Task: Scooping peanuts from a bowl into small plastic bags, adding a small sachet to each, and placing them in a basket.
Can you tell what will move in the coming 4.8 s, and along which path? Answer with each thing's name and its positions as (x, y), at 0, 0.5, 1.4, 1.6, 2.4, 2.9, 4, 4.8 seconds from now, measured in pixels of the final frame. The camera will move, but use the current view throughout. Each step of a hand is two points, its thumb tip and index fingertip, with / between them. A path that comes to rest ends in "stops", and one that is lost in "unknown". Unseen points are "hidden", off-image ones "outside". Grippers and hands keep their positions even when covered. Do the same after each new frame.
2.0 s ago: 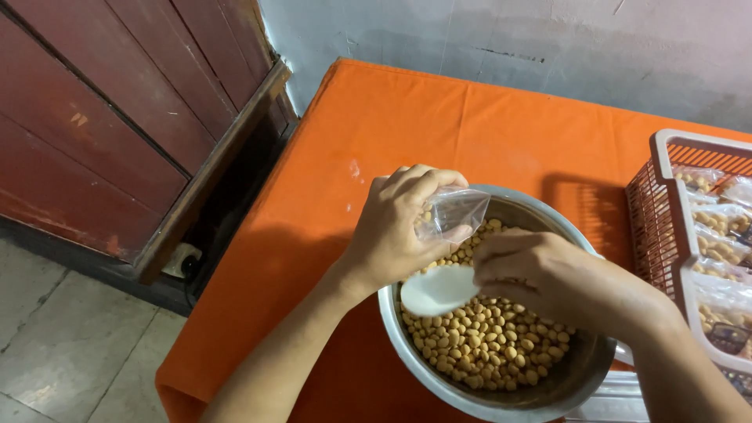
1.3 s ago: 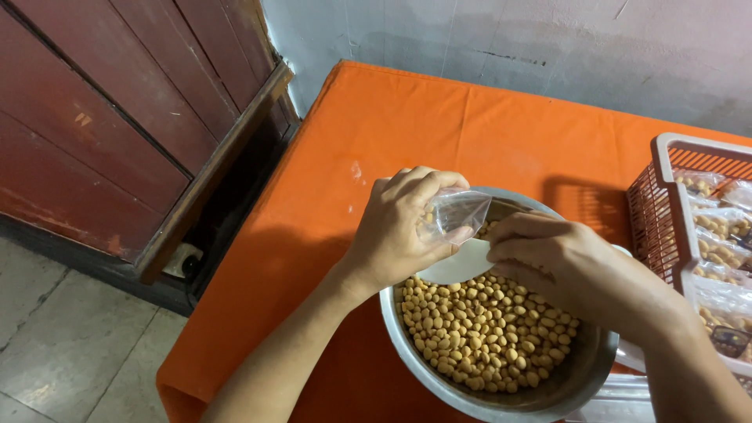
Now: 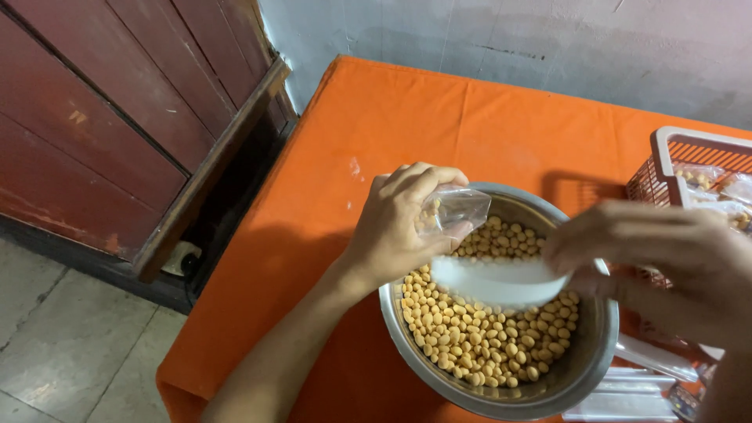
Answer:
white plastic spoon: (511, 283) (467, 268) (510, 275) (498, 244) (468, 269) (535, 230) (529, 273) (491, 257)
small clear plastic bag of peanuts: (452, 213) (452, 213) (451, 213) (454, 210) (448, 216) (451, 233) stops
left hand: (469, 230)/(463, 187) (470, 231)/(463, 189) (473, 233)/(464, 191) (475, 243)/(464, 192) (471, 224)/(461, 191) (495, 259)/(487, 212) (477, 249)/(474, 206) (485, 249)/(475, 209)
right hand: (575, 282)/(553, 270) (495, 277)/(489, 280) (579, 297)/(553, 271) (565, 255)/(540, 237) (495, 283)/(495, 286) (579, 261)/(574, 245) (571, 291)/(567, 282) (516, 263)/(524, 277)

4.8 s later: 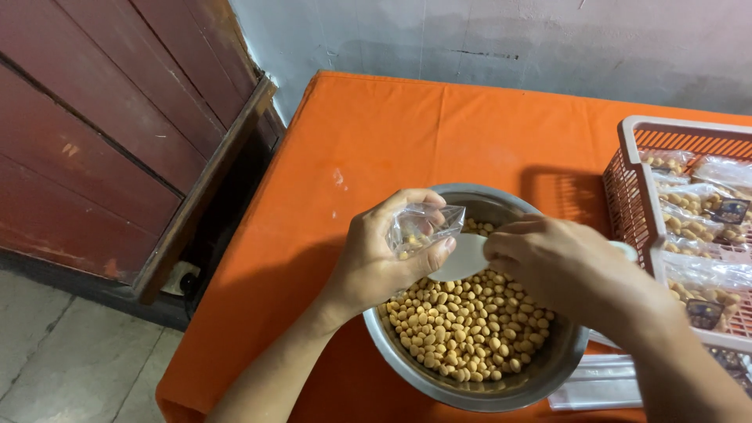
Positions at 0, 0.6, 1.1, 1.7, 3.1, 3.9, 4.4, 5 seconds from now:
white plastic spoon: (468, 255) (499, 219) (495, 178) (510, 262) (502, 214) (473, 177) (442, 276) (445, 272)
left hand: (452, 247)/(443, 210) (451, 251)/(443, 216) (446, 251)/(441, 229) (445, 248)/(435, 218) (444, 250)/(436, 222) (442, 248)/(438, 229) (444, 247)/(435, 220) (444, 249)/(436, 218)
right hand: (491, 259)/(500, 273) (532, 243)/(528, 226) (540, 218)/(540, 201) (546, 274)/(549, 281) (546, 241)/(536, 222) (514, 214)/(526, 205) (464, 282)/(463, 272) (466, 278)/(463, 265)

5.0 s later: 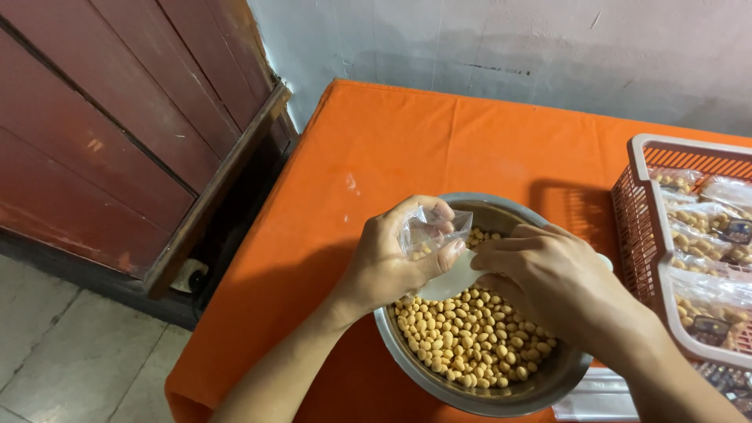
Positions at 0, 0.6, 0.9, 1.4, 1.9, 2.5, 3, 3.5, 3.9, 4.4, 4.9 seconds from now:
white plastic spoon: (456, 276) (452, 278) (478, 249) (501, 196) (476, 204) (463, 270) (448, 284) (493, 224) (505, 184) (472, 222) (468, 285)
small clear plastic bag of peanuts: (431, 234) (430, 233) (428, 233) (432, 241) (437, 247) (432, 239) (432, 239) (428, 240) (435, 245) (433, 256) (432, 243)
left hand: (459, 253)/(451, 223) (456, 252)/(450, 222) (458, 251)/(449, 226) (462, 263)/(459, 240) (465, 260)/(460, 230) (465, 259)/(457, 239) (463, 259)/(455, 235) (463, 265)/(456, 240) (465, 271)/(469, 230) (462, 263)/(464, 230) (460, 265)/(456, 237)
right hand: (477, 283)/(474, 271) (470, 283)/(465, 267) (505, 259)/(494, 241) (552, 221)/(540, 201) (525, 217)/(529, 223) (478, 274)/(489, 277) (467, 283)/(471, 277) (536, 245)/(524, 226) (550, 219)/(544, 200) (531, 235)/(531, 243) (496, 291)/(487, 277)

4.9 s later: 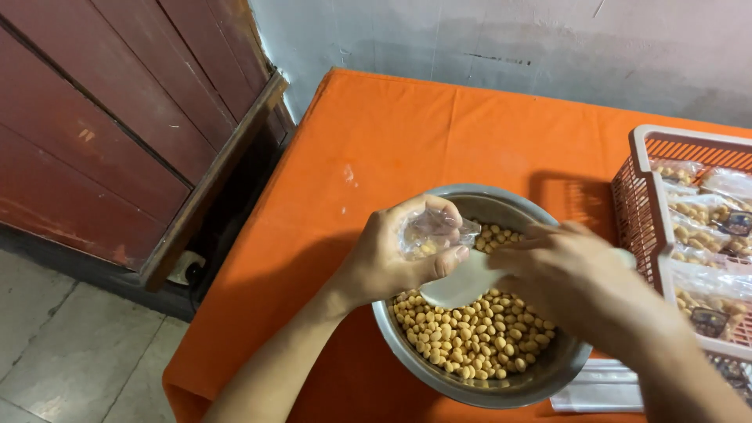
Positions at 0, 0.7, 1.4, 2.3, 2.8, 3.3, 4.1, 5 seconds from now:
white plastic spoon: (469, 277) (478, 257) (478, 195) (510, 224) (450, 283) (444, 287) (443, 288) (508, 183)
left hand: (462, 257)/(458, 229) (461, 258)/(456, 229) (464, 258)/(463, 218) (462, 252)/(454, 232) (459, 256)/(454, 229) (460, 251)/(452, 231) (457, 254)/(450, 230) (460, 267)/(455, 244)
right hand: (497, 283)/(488, 270) (508, 265)/(495, 244) (524, 226)/(526, 201) (552, 246)/(549, 227) (477, 284)/(467, 266) (466, 291)/(460, 274) (475, 289)/(463, 272) (559, 211)/(553, 190)

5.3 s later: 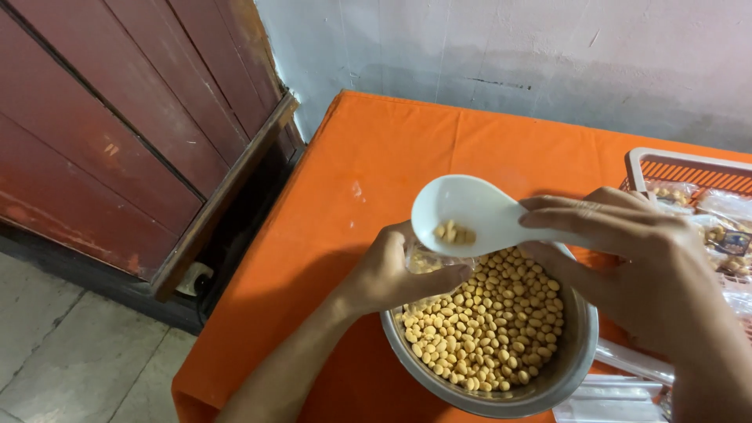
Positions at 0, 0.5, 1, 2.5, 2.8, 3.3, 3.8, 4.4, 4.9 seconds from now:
white plastic spoon: (482, 219) (468, 217) (475, 302) (463, 298) (463, 298) (463, 298) (463, 298) (463, 298) (458, 293)
small clear plastic bag of peanuts: (435, 260) (435, 252) (433, 253) (437, 271) (439, 264) (439, 271) (447, 262) (460, 272) (429, 227)
left hand: (467, 275)/(467, 248) (461, 269)/(464, 251) (466, 268)/(456, 247) (429, 244)/(441, 231) (450, 270)/(450, 252) (439, 270)/(442, 259) (440, 276)/(446, 271) (470, 306)/(472, 242) (446, 253)/(434, 215)
right hand: (529, 254)/(524, 227) (532, 228)/(523, 235) (506, 309)/(503, 262) (468, 291)/(466, 284) (476, 263)/(466, 251) (461, 282)/(465, 270) (465, 254)/(459, 241) (498, 263)/(472, 250) (487, 294)/(474, 286)

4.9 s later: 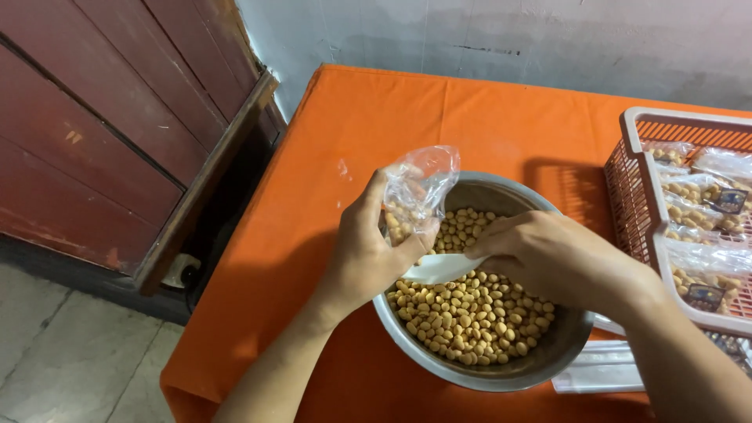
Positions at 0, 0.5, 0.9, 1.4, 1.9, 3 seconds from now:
white plastic spoon: (450, 267) (451, 246) (468, 230) (526, 169) (485, 177) (461, 271)
small clear plastic bag of peanuts: (416, 197) (406, 195) (400, 190) (436, 222) (439, 240) (415, 225)
left hand: (435, 225)/(421, 184) (431, 219)/(404, 161) (421, 217)/(424, 188) (461, 255)/(444, 201) (471, 271)/(455, 206) (455, 246)/(445, 212)
right hand: (480, 266)/(467, 258) (474, 248)/(466, 240) (502, 245)/(492, 218) (568, 200)/(566, 164) (526, 211)/(539, 162) (478, 260)/(460, 256)

